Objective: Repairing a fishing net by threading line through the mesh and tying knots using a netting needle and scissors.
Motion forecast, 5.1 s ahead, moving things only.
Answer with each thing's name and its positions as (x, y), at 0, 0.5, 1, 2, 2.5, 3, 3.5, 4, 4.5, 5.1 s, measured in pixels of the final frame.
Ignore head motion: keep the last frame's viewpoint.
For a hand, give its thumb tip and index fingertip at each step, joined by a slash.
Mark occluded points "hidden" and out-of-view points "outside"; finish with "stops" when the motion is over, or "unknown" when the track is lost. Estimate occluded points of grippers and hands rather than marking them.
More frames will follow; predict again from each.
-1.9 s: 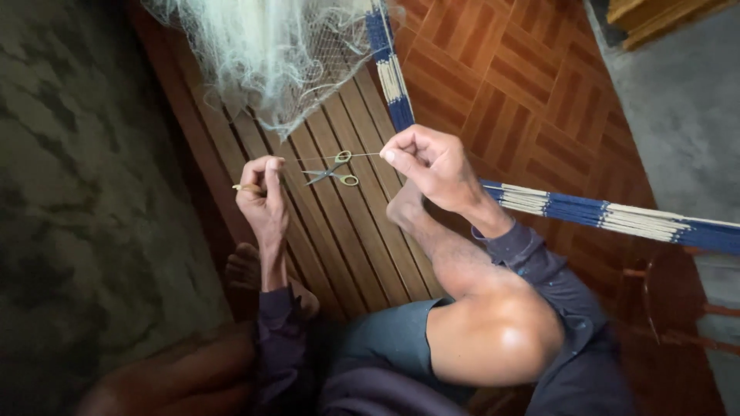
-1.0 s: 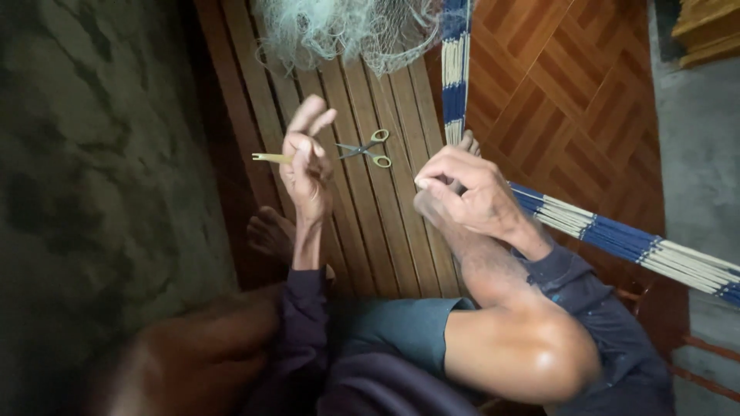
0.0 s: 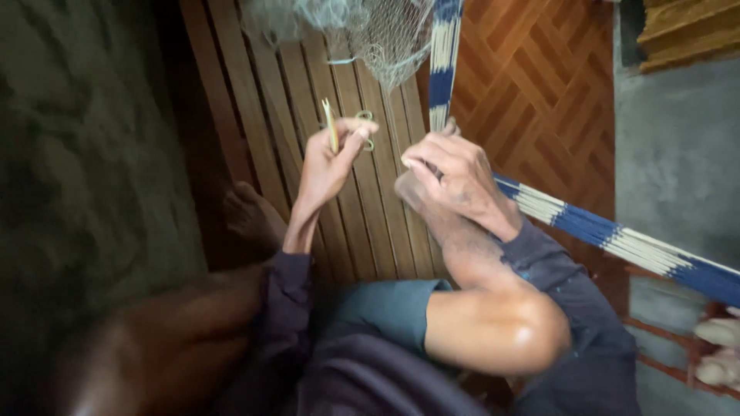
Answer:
yellow netting needle: (332, 129) (362, 162) (335, 159) (343, 164) (334, 148) (348, 156) (343, 165) (338, 154) (341, 147) (336, 153)
left hand: (369, 128)/(378, 121) (398, 161)/(405, 152) (378, 146)/(387, 144) (382, 149)/(390, 151) (374, 138)/(383, 145) (382, 153)/(388, 154) (380, 152)/(385, 157) (381, 147)/(387, 154) (379, 155)/(384, 159) (374, 144)/(381, 148)
right hand: (407, 159)/(402, 157) (407, 148)/(408, 150) (407, 121)/(403, 128) (386, 124)/(388, 140) (394, 141)/(381, 126) (391, 147)/(388, 143) (416, 126)/(402, 129) (392, 132)/(387, 130) (391, 149)/(381, 149) (403, 138)/(392, 132)

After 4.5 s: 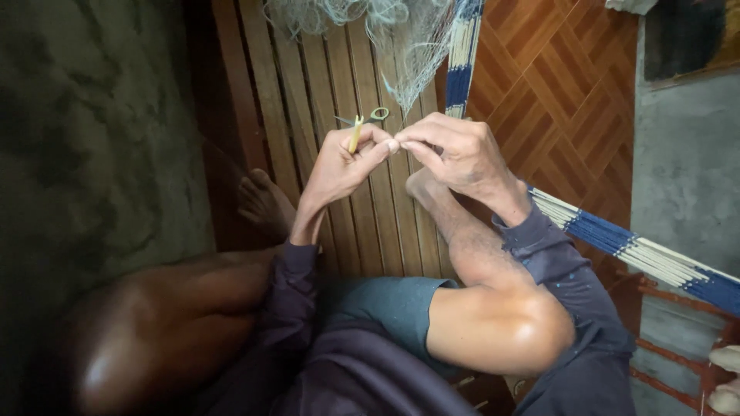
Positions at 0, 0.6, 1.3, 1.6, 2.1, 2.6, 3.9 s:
yellow netting needle: (355, 136) (349, 142) (342, 133) (353, 138) (356, 143) (350, 146) (361, 194)
white nylon fishing net: (382, 29) (375, 26) (373, 20) outside outside (375, 20) (393, 27)
left hand: (391, 146)/(396, 151) (387, 135)/(394, 139) (381, 124)/(392, 128) (387, 138)/(389, 146) (387, 142)/(389, 153) (388, 147)/(392, 147) (379, 186)/(394, 176)
right hand: (403, 140)/(394, 139) (415, 130)/(405, 124) (402, 126)/(392, 122) (402, 146)/(380, 123) (399, 146)/(394, 142) (403, 146)/(403, 141) (430, 104)/(425, 106)

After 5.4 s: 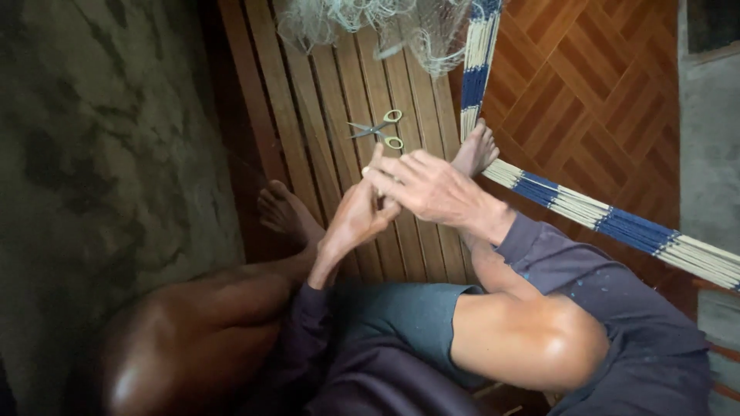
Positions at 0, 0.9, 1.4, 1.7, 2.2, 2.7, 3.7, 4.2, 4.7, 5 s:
yellow netting needle: (376, 162) (467, 110) (485, 101) (454, 135) (596, 92) (515, 97) (509, 98) (442, 155) (361, 189) (355, 175)
white nylon fishing net: (382, 21) (382, 21) (382, 21) (385, 5) (381, 56) (379, 87) (374, 88) (378, 79) (364, 81) (361, 87)
left hand: (411, 201)/(390, 195) (379, 67)/(414, 62) (386, 74)/(428, 69) (360, 56)/(420, 34) (390, 109)/(393, 100) (390, 106)/(389, 100) (373, 104)/(376, 116) (388, 120)/(393, 132) (367, 107)/(366, 120) (364, 101)/(366, 112)
right hand: (387, 186)/(363, 169) (459, 131)/(438, 152) (462, 131)/(444, 164) (440, 163)/(421, 197) (569, 122)/(505, 144) (504, 113)/(481, 121) (498, 119)/(491, 142) (450, 165)/(435, 164) (386, 190)/(357, 168) (382, 181)/(354, 152)

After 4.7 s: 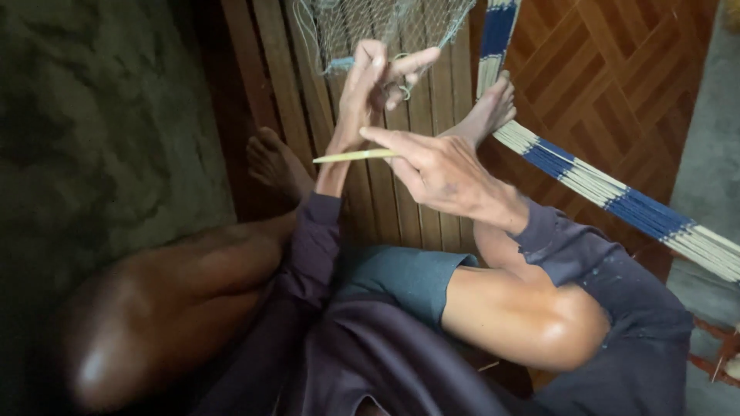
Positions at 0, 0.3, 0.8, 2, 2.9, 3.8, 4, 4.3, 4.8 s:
yellow netting needle: (368, 154) (363, 138) (458, 49) (494, 70) (578, 34) (605, 52) (597, 56) (513, 49) (477, 72)
white nylon fishing net: (387, 23) (383, 30) (392, 13) (372, 12) outside (371, 5) (373, 5) (375, 7) (371, 19)
left hand: (382, 55)/(380, 70) (380, 46)/(380, 60) (370, 45)/(375, 56) (351, 46)/(359, 50) (390, 65)/(383, 63) (377, 51)/(374, 51) (368, 47)/(389, 41) (351, 41)/(370, 42) (351, 41)/(368, 47)
right hand: (396, 157)/(365, 129) (393, 148)/(364, 111) (459, 83)/(440, 73) (491, 89)/(502, 118) (550, 71)/(519, 89) (574, 85)/(537, 87) (573, 90)/(532, 92) (503, 84)/(479, 88) (486, 94)/(470, 93)

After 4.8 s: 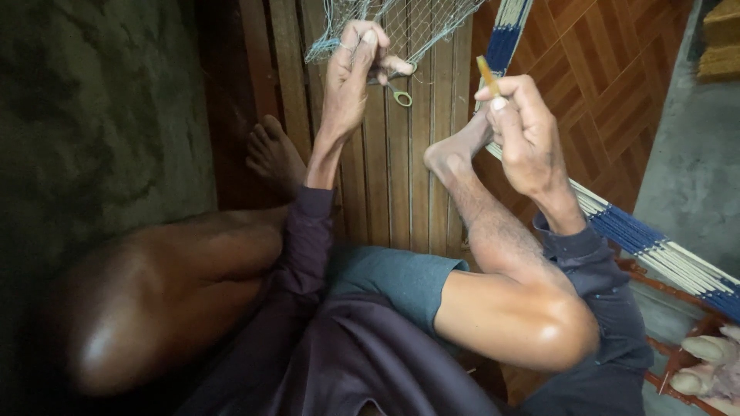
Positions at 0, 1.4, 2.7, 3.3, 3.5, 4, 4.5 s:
yellow netting needle: (490, 81) (466, 72) (451, 87) (453, 82) (451, 86) (441, 94) (412, 96)
white nylon fishing net: (399, 18) (412, 17) (406, 18) (404, 21) (405, 21) (411, 23) (417, 29)
left hand: (370, 39)/(386, 47) (419, 84)/(399, 72) (421, 90)/(396, 73) (423, 91)/(397, 76) (423, 92)/(400, 76) (430, 99)/(406, 81) (414, 98)/(428, 86)
right hand: (497, 103)/(482, 100) (496, 85)/(478, 73) (480, 102)/(464, 86) (491, 93)/(473, 81) (487, 94)/(467, 86) (473, 92)/(457, 85) (435, 98)/(426, 84)

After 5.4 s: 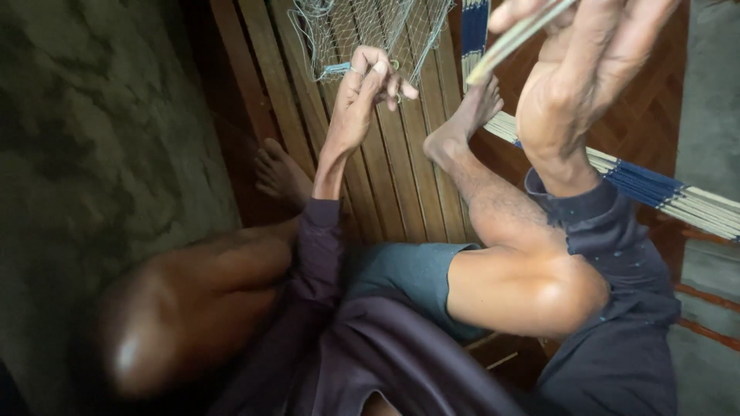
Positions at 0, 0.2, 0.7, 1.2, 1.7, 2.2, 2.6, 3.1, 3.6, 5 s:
yellow netting needle: (518, 35) (504, 63) (482, 108) (510, 97) (452, 133) (461, 82) (478, 57) (456, 51) (449, 49) (402, 91)
white nylon fishing net: (370, 25) (372, 26) (371, 37) (366, 47) (363, 52) (354, 60) (358, 55) (363, 57) (361, 63) (348, 45)
left hand: (381, 66)/(387, 77) (382, 68)/(386, 84) (371, 78)/(376, 93) (370, 77)/(373, 91) (375, 92)/(363, 83) (379, 85)/(361, 81) (376, 86)/(360, 80) (380, 80)/(360, 78) (382, 81)/(366, 77) (340, 61)/(345, 70)
right hand: outside (580, 11)/outside (468, 128)/(465, 149) (466, 118)/(455, 127) (429, 140)/(406, 137) (423, 75)/(407, 73) (439, 56)/(422, 48) (423, 57)/(412, 46) (417, 50)/(447, 99) (415, 103)/(408, 91)

